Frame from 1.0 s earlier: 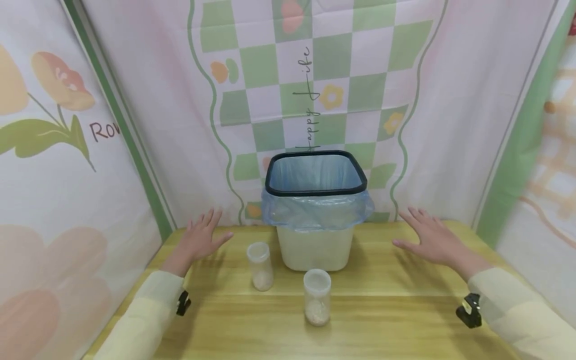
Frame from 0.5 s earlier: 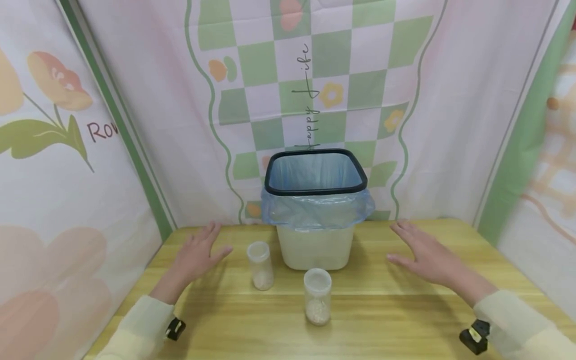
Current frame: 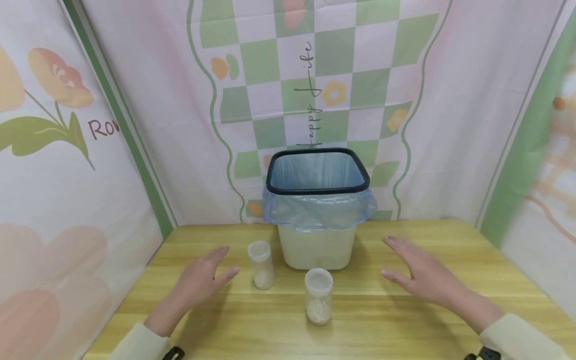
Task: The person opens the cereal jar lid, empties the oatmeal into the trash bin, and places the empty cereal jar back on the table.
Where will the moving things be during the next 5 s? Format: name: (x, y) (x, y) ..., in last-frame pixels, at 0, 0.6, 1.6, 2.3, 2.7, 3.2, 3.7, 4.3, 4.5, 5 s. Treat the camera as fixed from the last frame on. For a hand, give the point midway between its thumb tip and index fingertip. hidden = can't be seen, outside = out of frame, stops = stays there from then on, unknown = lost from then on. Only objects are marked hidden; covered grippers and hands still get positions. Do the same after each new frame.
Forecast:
round translucent jar lid: (319, 280) (319, 280) (319, 280) (319, 280) (319, 280) (326, 281) stops
left hand: (245, 258) (274, 282) (320, 294) (336, 299) (336, 299) (336, 302) (336, 300) (333, 307) stops
right hand: (394, 255) (377, 271) (352, 279) (338, 284) (334, 284) (336, 282) (338, 280) (335, 284) (336, 284) (341, 281)

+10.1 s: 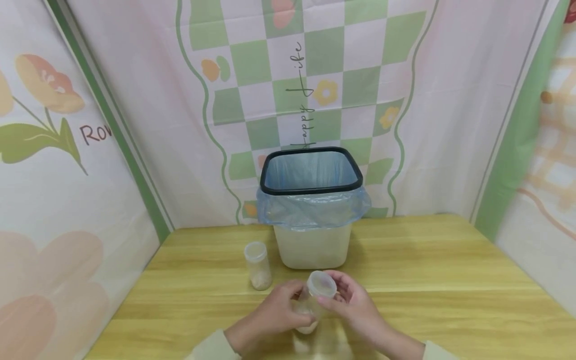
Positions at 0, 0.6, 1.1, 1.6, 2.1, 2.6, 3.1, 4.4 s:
round translucent jar lid: (321, 284) (322, 282) (325, 283) (325, 282) (323, 284) (325, 279) (327, 281) (340, 262)
right hand: (333, 285) (334, 282) (333, 282) (333, 282) (334, 283) (335, 281) (335, 281) (351, 261)

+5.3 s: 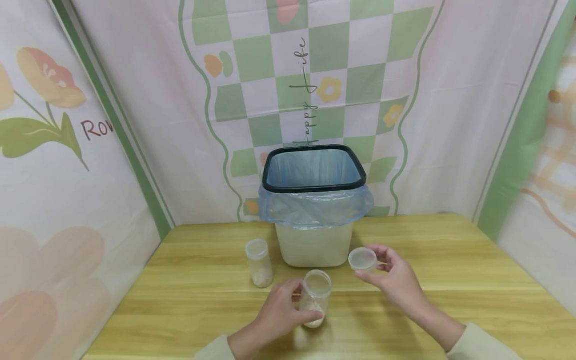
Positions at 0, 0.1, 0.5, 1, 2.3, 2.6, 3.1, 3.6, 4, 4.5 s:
round translucent jar lid: (363, 259) (363, 260) (365, 262) (366, 268) (363, 276) stops
right hand: (373, 260) (374, 260) (375, 263) (378, 267) (373, 277) (370, 277) (367, 279) (366, 278) (368, 276) (366, 286)

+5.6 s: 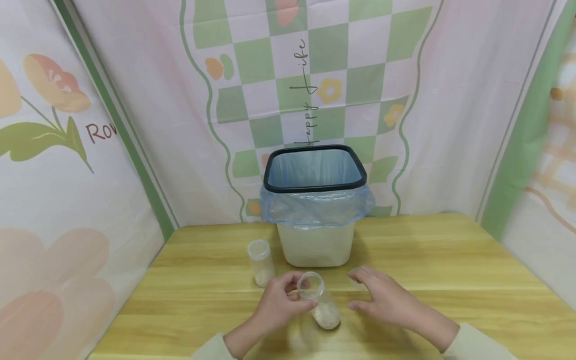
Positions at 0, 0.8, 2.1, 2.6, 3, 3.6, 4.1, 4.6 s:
clear plastic cereal jar: (319, 301) (322, 302) (326, 299) (331, 293) (334, 293) (333, 293) (335, 294) (340, 286)
left hand: (325, 291) (324, 296) (321, 289) (300, 255) (281, 216) (282, 176) (289, 171) (291, 175)
right hand: (360, 290) (339, 300) (336, 301) (341, 299) (343, 300) (343, 300) (346, 300) (350, 292)

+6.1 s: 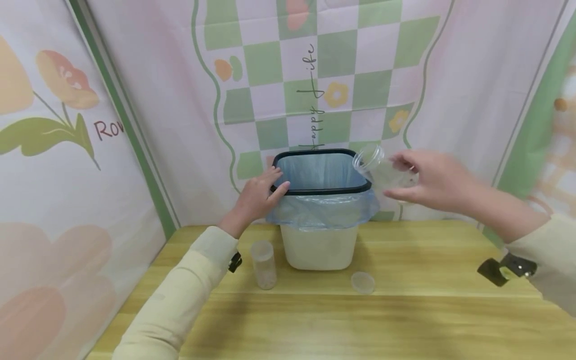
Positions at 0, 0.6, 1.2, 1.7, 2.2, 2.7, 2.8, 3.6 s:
clear plastic cereal jar: (385, 173) (365, 136) (354, 145) (346, 154) (342, 160) (342, 163) (342, 163) (340, 149)
right hand: (399, 181) (382, 141) (375, 144) (363, 146) (359, 150) (358, 151) (356, 151) (344, 150)

